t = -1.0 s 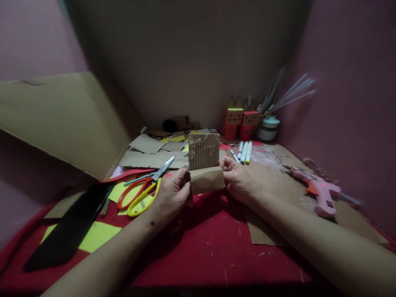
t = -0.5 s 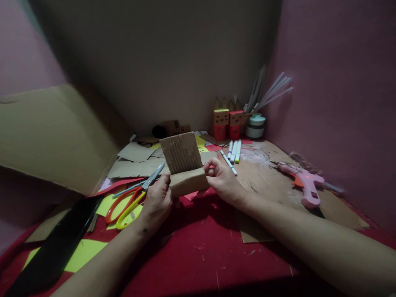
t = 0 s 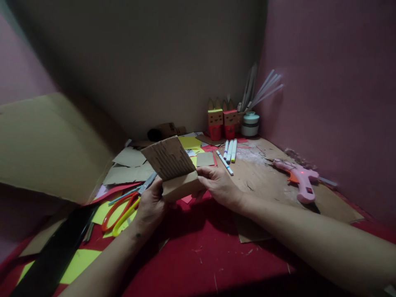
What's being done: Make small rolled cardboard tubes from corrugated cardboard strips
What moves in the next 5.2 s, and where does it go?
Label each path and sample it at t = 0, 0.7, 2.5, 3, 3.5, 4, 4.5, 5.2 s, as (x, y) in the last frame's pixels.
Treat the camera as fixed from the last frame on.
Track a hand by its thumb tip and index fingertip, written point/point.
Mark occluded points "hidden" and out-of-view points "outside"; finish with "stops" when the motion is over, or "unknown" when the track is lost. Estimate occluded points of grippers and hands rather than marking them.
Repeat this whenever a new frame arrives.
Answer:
corrugated cardboard strip: (174, 169) (173, 172) (187, 178) (187, 178) (184, 166) (167, 163) (176, 165) (191, 169)
scissors with red and yellow handles: (129, 204) (129, 204) hidden (144, 207) (134, 201) stops
right hand: (194, 180)/(192, 180) (193, 181)/(194, 187) (193, 173)/(191, 176) (194, 173)/(191, 176) (192, 196)/(188, 176) (202, 184)/(189, 181) (191, 186)/(180, 181) (197, 165)/(194, 159)

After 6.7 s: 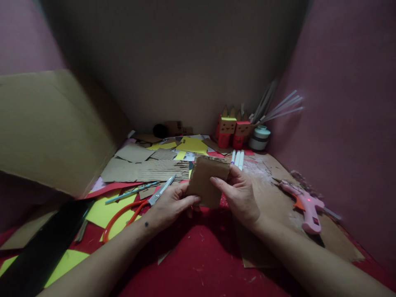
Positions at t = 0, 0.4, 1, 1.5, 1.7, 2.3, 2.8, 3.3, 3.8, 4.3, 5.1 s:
corrugated cardboard strip: (207, 181) (208, 181) (211, 178) (212, 177) (211, 177) (212, 177) (215, 176) (214, 177) (191, 170) (204, 175) (208, 177)
left hand: (203, 199)/(202, 201) (201, 199)/(200, 204) (206, 200)/(207, 188) (206, 200)/(207, 192) (203, 199)/(207, 191) (204, 201)/(206, 187) (198, 199)/(212, 194) (203, 200)/(211, 198) (191, 181)/(195, 173) (195, 187)/(203, 181) (192, 191)/(201, 185)
right hand: (212, 178)/(213, 168) (213, 179)/(215, 167) (218, 170)/(222, 160) (220, 171)/(223, 161) (217, 173)/(223, 163) (219, 171)/(223, 159) (221, 170)/(224, 157) (219, 173)/(223, 163) (208, 188)/(209, 196) (213, 187)/(216, 190) (213, 182)/(209, 173)

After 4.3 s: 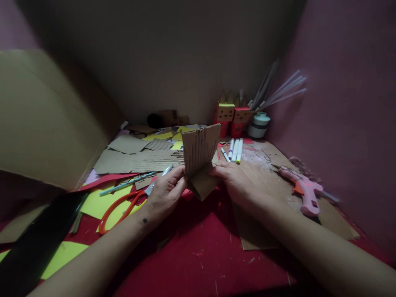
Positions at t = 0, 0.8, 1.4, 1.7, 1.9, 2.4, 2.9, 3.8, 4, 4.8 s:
corrugated cardboard strip: (201, 163) (206, 165) (207, 163) (209, 166) (210, 166) (190, 155) (189, 154) (196, 158) stops
left hand: (192, 174)/(201, 169) (190, 180)/(199, 173) (191, 182)/(200, 174) (191, 184)/(202, 174) (191, 187)/(202, 175) (184, 177)/(191, 174) (191, 179)/(195, 175) (193, 178)/(193, 180) (194, 174)/(195, 178) (189, 183)/(188, 180)
right hand: (211, 174)/(214, 177) (211, 169)/(207, 161) (208, 170)/(210, 160) (207, 167)/(208, 161) (206, 167)/(204, 162) (209, 154)/(204, 166) (205, 170)/(208, 166) (201, 179)/(195, 176) (203, 181)/(195, 176) (201, 178)/(195, 170)

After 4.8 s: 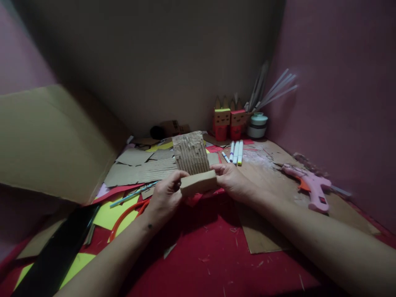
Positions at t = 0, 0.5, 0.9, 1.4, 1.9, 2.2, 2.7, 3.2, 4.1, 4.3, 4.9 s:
left hand: (191, 189)/(189, 185) (189, 191)/(186, 191) (190, 184)/(176, 167) (196, 187)/(196, 185) (196, 185)/(198, 183) (190, 181)/(195, 182) (189, 186)/(191, 192) (190, 194)/(194, 194) (202, 191)/(201, 178) (202, 188)/(201, 177) (196, 181)/(198, 180)
right hand: (201, 183)/(196, 175) (201, 187)/(196, 181) (203, 180)/(197, 175) (202, 183)/(194, 175) (203, 185)/(193, 172) (207, 189)/(196, 180) (209, 188)/(198, 184) (203, 187)/(199, 179) (212, 180)/(204, 179) (211, 180)/(205, 178) (211, 179)/(208, 175)

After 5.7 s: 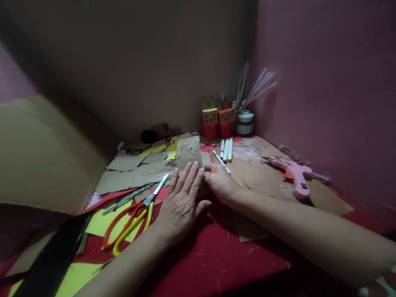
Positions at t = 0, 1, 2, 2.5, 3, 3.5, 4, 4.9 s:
corrugated cardboard strip: (189, 160) (185, 164) (197, 157) (193, 161) (186, 167) (189, 168) (188, 168) (180, 175)
left hand: (208, 200)/(205, 170) (194, 188)/(194, 172) (169, 170)/(175, 169) (177, 177)/(182, 175) (189, 187)/(194, 185) (179, 187)/(187, 193) (181, 186)/(189, 184) (185, 182)/(191, 171)
right hand: (199, 179)/(199, 179) (201, 183)/(199, 177) (202, 169)/(197, 168) (198, 175)/(192, 175) (193, 183)/(188, 177) (197, 185)/(192, 179) (196, 184)/(193, 182) (198, 181)/(192, 182)

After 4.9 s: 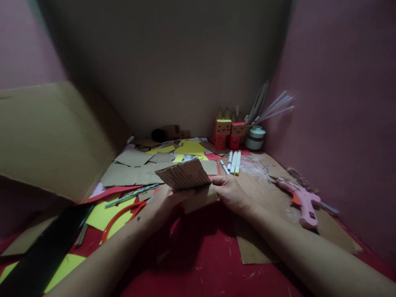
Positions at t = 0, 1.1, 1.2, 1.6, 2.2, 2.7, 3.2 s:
left hand: (195, 190)/(201, 178) (198, 192)/(199, 186) (199, 194)/(199, 187) (198, 196)/(199, 187) (199, 200)/(199, 188) (201, 203)/(205, 191) (203, 196)/(203, 189)
right hand: (207, 191)/(200, 190) (206, 199)/(195, 194) (206, 200)/(195, 195) (200, 200)/(195, 196) (199, 204)/(193, 198) (200, 202)/(195, 196) (201, 198)/(197, 195)

